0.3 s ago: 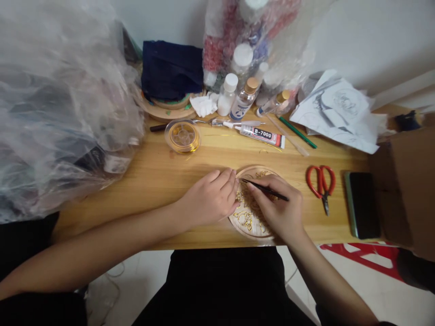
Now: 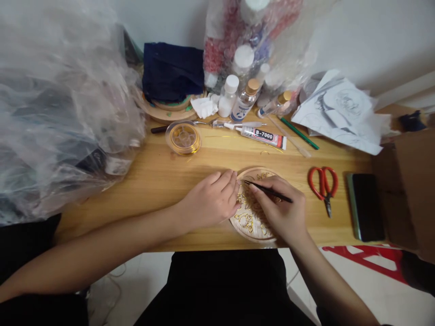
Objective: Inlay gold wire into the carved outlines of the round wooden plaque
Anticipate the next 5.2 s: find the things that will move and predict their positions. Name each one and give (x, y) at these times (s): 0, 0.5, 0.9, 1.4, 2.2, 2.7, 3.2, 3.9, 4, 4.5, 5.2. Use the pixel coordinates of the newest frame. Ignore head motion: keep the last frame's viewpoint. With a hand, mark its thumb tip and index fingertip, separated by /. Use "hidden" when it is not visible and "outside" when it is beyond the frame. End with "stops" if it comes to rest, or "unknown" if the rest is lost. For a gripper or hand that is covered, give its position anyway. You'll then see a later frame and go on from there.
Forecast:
black tweezers: (268, 190) (268, 191) (268, 187) (270, 181) (271, 180) (271, 179) (272, 180) (271, 181) (271, 181) (271, 183) (269, 188)

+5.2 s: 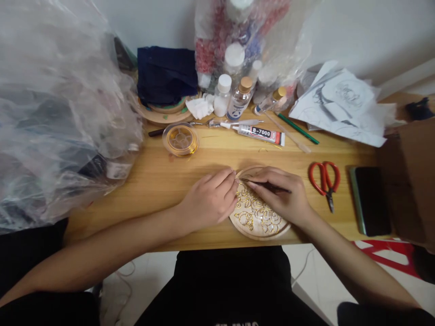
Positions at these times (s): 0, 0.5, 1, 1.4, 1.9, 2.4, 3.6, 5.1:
black tweezers: (266, 186) (266, 183) (269, 182) (269, 179) (267, 178) (266, 179) (268, 176) (268, 181)

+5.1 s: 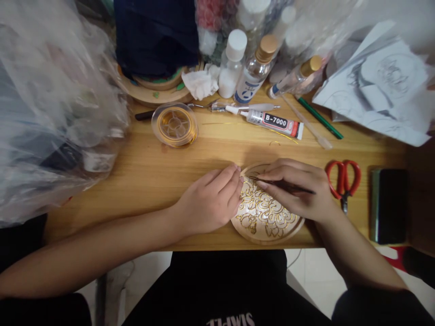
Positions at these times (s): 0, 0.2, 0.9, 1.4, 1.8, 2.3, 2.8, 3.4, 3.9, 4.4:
black tweezers: (281, 185) (281, 185) (281, 185) (281, 183) (282, 184) (281, 179) (279, 174) stops

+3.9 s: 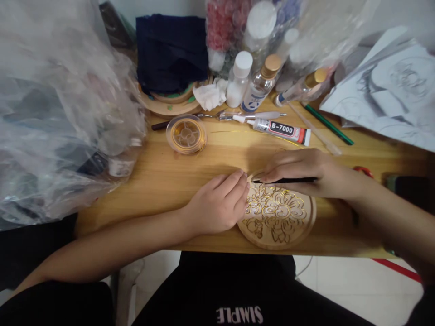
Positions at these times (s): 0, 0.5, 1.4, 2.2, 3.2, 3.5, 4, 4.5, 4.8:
round wooden plaque with gold floral pattern: (276, 209) (276, 209) (276, 209) (276, 209) (276, 209) (276, 209) (276, 209) (271, 213) (261, 218)
black tweezers: (285, 180) (285, 180) (283, 200) (275, 205) (268, 207) (266, 209) (317, 196) (327, 193) (327, 214)
right hand: (273, 190)/(263, 191) (271, 189)/(262, 186) (264, 195)/(264, 195) (260, 195)/(262, 197) (256, 193)/(257, 202) (255, 192)/(256, 201) (285, 190)/(289, 187) (299, 186)/(301, 183) (301, 207)/(301, 204)

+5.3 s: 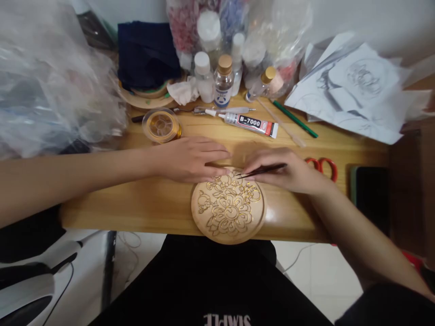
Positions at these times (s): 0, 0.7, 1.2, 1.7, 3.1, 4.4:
black tweezers: (262, 170) (254, 160) (255, 162) (257, 164) stops
right hand: (249, 182)/(245, 178) (244, 175)/(238, 174) (244, 176)/(241, 175) stops

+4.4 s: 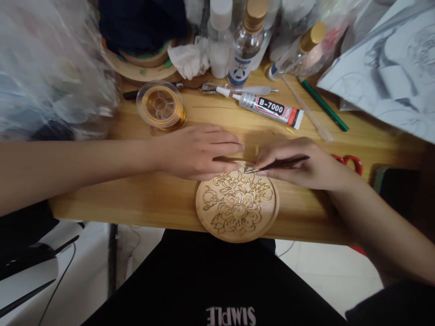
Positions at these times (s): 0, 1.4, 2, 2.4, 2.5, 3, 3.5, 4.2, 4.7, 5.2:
black tweezers: (277, 164) (279, 168) (279, 169) (280, 173) (280, 173) (280, 172) (280, 173) (279, 173) (284, 170) (292, 171)
right hand: (261, 177)/(258, 175) (258, 181)/(256, 176) (257, 179)/(256, 177) (256, 179)/(257, 180) (255, 179)/(257, 180) (257, 180)/(256, 177) (259, 180)/(257, 178) (258, 180)/(256, 177) (260, 177)/(261, 174) (268, 172)/(268, 167)

